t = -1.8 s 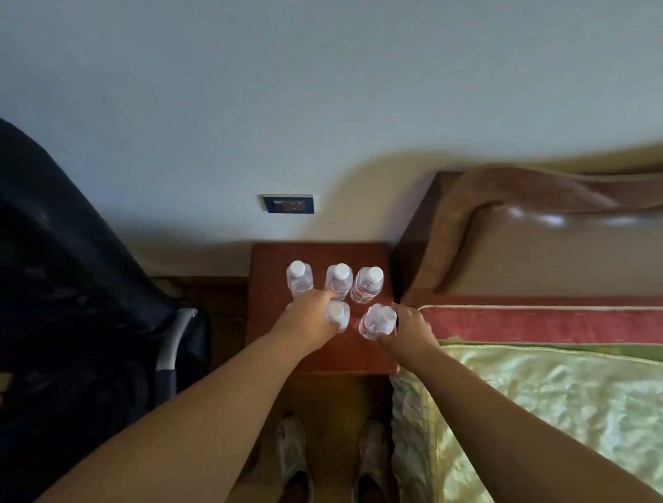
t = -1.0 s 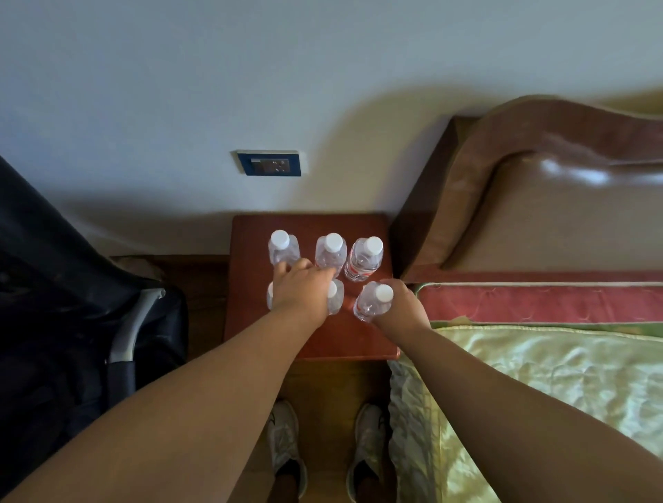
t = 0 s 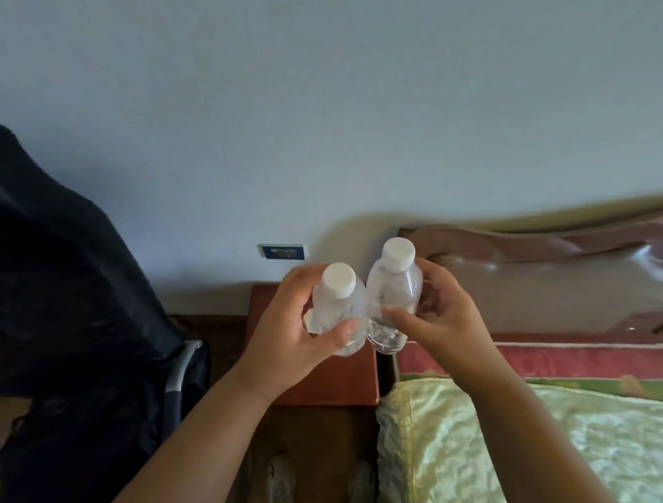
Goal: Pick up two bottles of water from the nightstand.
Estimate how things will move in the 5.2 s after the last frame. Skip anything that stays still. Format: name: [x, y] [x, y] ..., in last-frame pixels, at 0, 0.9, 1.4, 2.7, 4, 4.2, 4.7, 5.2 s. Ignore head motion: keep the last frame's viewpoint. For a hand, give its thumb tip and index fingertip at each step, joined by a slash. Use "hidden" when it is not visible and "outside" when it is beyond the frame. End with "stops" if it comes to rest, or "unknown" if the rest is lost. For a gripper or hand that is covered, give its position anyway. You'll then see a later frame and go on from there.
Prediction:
clear water bottle with white cap: [340, 311] [407, 299] [424, 196] hidden hidden hidden hidden hidden
clear water bottle with white cap: [394, 296] [529, 269] [649, 257] hidden hidden hidden hidden hidden
left hand: [355, 315]/[338, 270] [475, 325]/[414, 163] [471, 245]/[452, 105] unknown
right hand: [385, 311]/[402, 260] [483, 295]/[503, 169] [588, 269]/[646, 196] unknown

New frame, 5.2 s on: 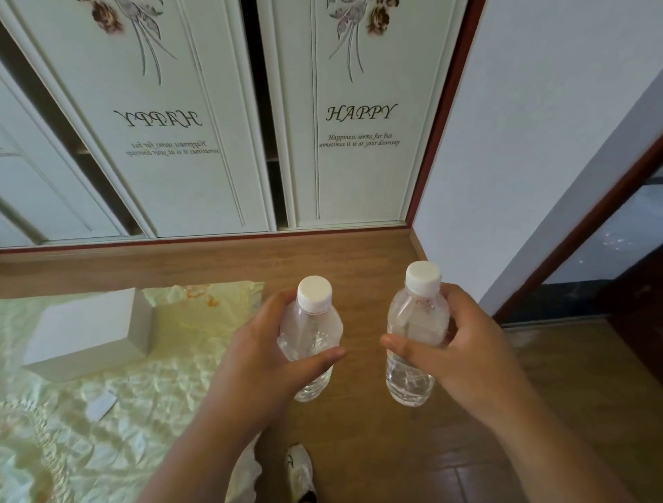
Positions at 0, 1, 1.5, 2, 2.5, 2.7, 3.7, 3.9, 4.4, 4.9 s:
clear water bottle with white cap: [310, 337] [267, 150] [274, 110] [233, 87] [167, 74] [142, 69] [5, 80] outside outside outside
clear water bottle with white cap: [416, 333] [324, 145] [317, 92] [273, 71] [202, 65] [173, 62] [31, 67] outside outside outside
left hand: [347, 360]/[313, 293] [287, 157]/[266, 131] [292, 111]/[267, 98] [248, 90]/[229, 77] [184, 75]/[160, 67] [161, 71]/[131, 61] [25, 78]/outside outside outside outside
right hand: [385, 345]/[413, 290] [308, 143]/[325, 131] [305, 96]/[313, 81] [263, 74]/[271, 64] [194, 66]/[196, 60] [169, 67]/[164, 57] [29, 69]/[13, 64] outside outside outside

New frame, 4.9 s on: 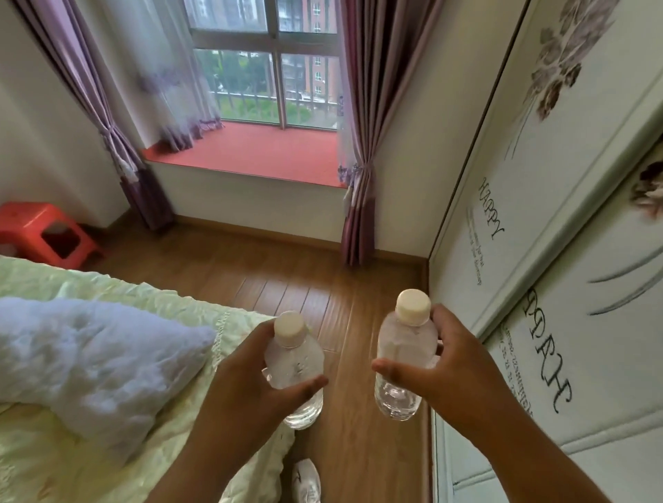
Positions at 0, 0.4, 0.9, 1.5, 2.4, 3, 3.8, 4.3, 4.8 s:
clear water bottle with white cap: [295, 367] [306, 230] [306, 180] [311, 134] [261, 103] [253, 88] [290, 91] [304, 99] [325, 116]
clear water bottle with white cap: [405, 355] [384, 235] [356, 183] [349, 132] [292, 101] [277, 91] [315, 92] [326, 100] [338, 115]
left hand: [330, 393]/[311, 337] [326, 239]/[309, 197] [323, 181]/[310, 153] [328, 128]/[312, 112] [272, 99]/[261, 87] [263, 85]/[255, 74] [290, 87]/[293, 79] [304, 93]/[306, 90] [324, 111]/[326, 108]
right hand: [375, 370]/[402, 309] [357, 233]/[387, 210] [338, 176]/[358, 161] [336, 124]/[346, 112] [281, 94]/[290, 87] [271, 87]/[274, 79] [306, 88]/[315, 83] [318, 97]/[325, 91] [331, 112]/[338, 107]

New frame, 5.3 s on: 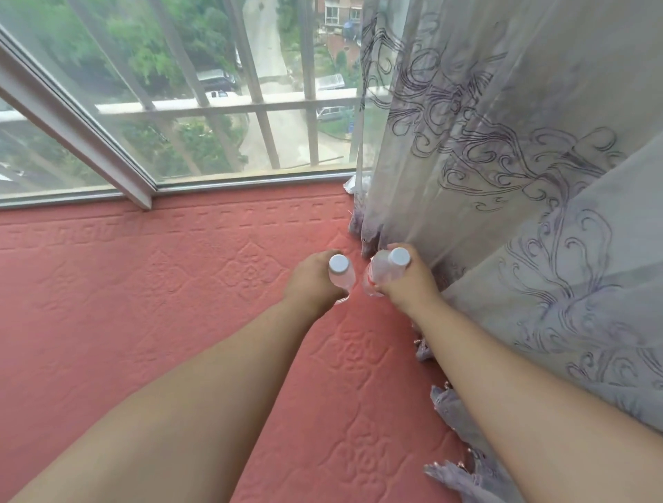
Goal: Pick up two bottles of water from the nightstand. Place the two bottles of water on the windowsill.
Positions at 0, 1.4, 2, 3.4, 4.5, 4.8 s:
left hand: [345, 294]/[344, 255] [342, 303]/[325, 250] [292, 413]/[279, 336] unknown
right hand: [375, 285]/[386, 252] [364, 299]/[407, 249] [344, 402]/[393, 336] unknown

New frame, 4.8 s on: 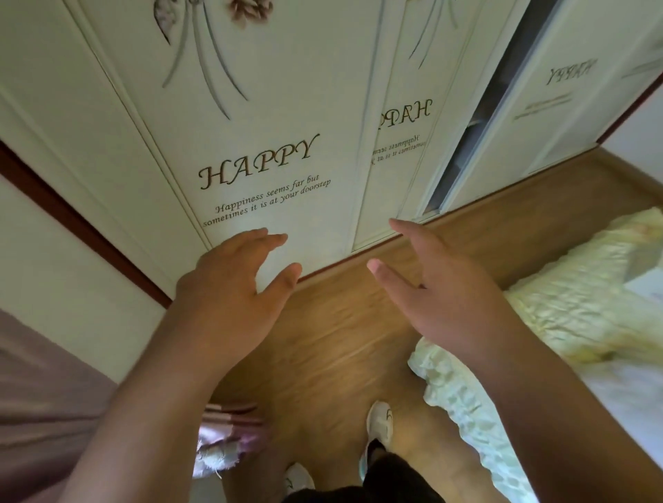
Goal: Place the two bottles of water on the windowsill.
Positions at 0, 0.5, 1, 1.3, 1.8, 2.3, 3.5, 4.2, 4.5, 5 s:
left hand: [297, 263]/[287, 230] [383, 143]/[362, 128] [454, 109]/[435, 102] [470, 90]/[463, 85] [474, 75]/[478, 71] [474, 50]/[477, 48] [662, 64]/outside outside outside outside
right hand: [373, 257]/[390, 210] [434, 147]/[442, 122] [479, 120]/[491, 108] [502, 98]/[523, 96] [506, 86]/[537, 91] [495, 62]/[522, 65] outside outside outside outside

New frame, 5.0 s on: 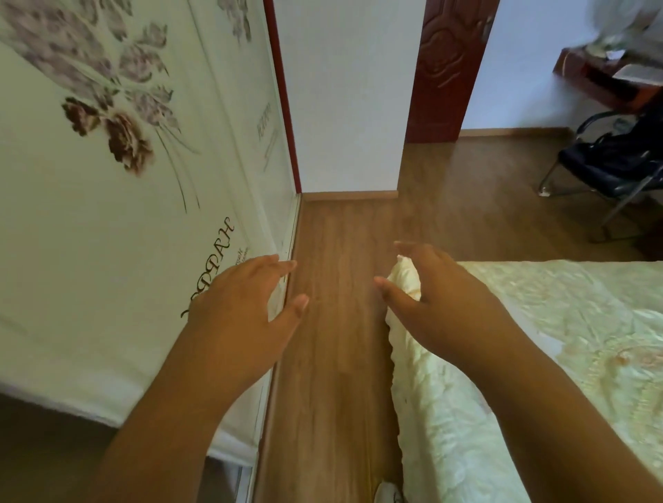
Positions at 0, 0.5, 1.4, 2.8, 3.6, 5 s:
left hand: [307, 291]/[296, 255] [335, 246]/[320, 224] [303, 154]/[302, 145] [329, 85]/[327, 86] [329, 71]/[329, 70] [421, 30]/[427, 29]
right hand: [371, 275]/[392, 238] [384, 228]/[394, 205] [333, 143]/[353, 134] [347, 78]/[359, 75] [346, 65]/[359, 67] [434, 26]/[451, 26]

